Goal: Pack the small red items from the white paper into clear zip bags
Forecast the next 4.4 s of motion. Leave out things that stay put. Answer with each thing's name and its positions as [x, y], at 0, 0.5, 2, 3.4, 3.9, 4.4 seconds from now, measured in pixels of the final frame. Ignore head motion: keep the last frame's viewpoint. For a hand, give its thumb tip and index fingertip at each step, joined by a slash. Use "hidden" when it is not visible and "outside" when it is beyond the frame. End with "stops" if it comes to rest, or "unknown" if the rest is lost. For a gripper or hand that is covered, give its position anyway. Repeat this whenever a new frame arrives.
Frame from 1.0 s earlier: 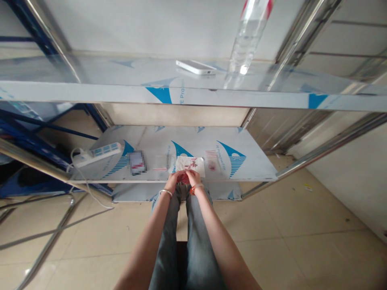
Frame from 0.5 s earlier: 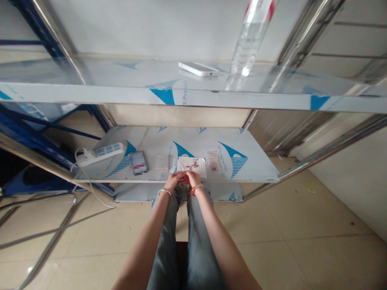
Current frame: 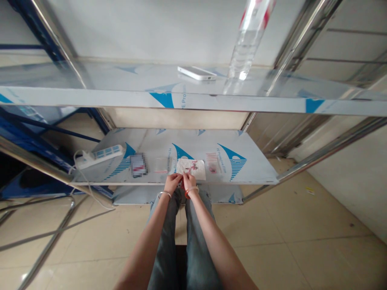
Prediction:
clear zip bag: [181, 175] [180, 173] [178, 174] [178, 174] [177, 174] [198, 167]
left hand: [182, 176]/[183, 179] [180, 174]/[181, 175] [178, 174]/[179, 170] [170, 173]/[176, 172] [174, 175]/[175, 171] [179, 176]/[179, 172]
right hand: [184, 172]/[183, 179] [181, 174]/[180, 180] [180, 176]/[179, 180] [171, 177]/[176, 174] [172, 178]/[178, 172] [197, 169]/[200, 168]

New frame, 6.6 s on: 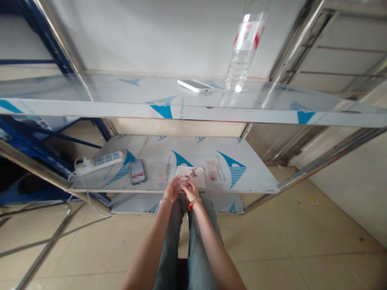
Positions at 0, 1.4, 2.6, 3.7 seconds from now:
clear zip bag: [181, 181] [188, 172] [185, 176] [185, 175]
right hand: [181, 184]/[182, 183] [189, 179]/[189, 181] [186, 181]/[186, 184] [185, 182]/[186, 183]

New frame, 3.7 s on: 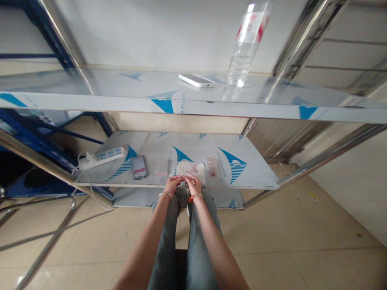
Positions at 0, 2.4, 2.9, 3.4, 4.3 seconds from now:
clear zip bag: [186, 171] [160, 169] stops
clear zip bag: hidden [212, 166] [212, 166] [212, 166] [204, 170]
left hand: [184, 177]/[184, 178] [154, 174]/[153, 173] [157, 171]/[158, 172] unknown
right hand: [186, 177]/[186, 178] [164, 177]/[164, 170] [164, 180]/[165, 169] [195, 172]/[197, 167] [209, 172]/[208, 172]

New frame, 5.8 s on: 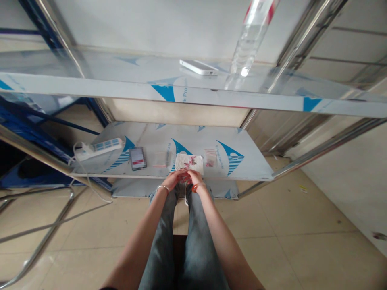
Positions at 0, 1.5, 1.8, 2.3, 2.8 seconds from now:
left hand: [185, 171]/[187, 171] [183, 174]/[182, 178] [183, 175]/[182, 178] [180, 172]/[181, 174] [181, 175]/[186, 172]

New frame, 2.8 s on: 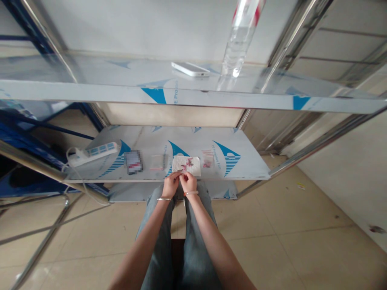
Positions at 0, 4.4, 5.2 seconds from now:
clear zip bag: [181, 173] hidden [196, 165]
left hand: [178, 178]/[183, 174] [172, 170]/[174, 170] [177, 172]/[174, 170]

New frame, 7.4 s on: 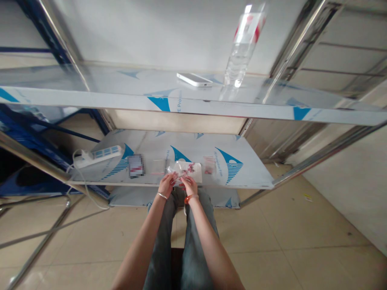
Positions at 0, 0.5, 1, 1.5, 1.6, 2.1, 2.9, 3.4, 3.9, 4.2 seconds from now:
left hand: [175, 173]/[175, 174] [172, 172]/[172, 172] [173, 172]/[172, 173] [182, 179]/[179, 180] [182, 179]/[179, 180] [182, 179]/[177, 178] [179, 177]/[175, 172] [180, 177]/[178, 179] stops

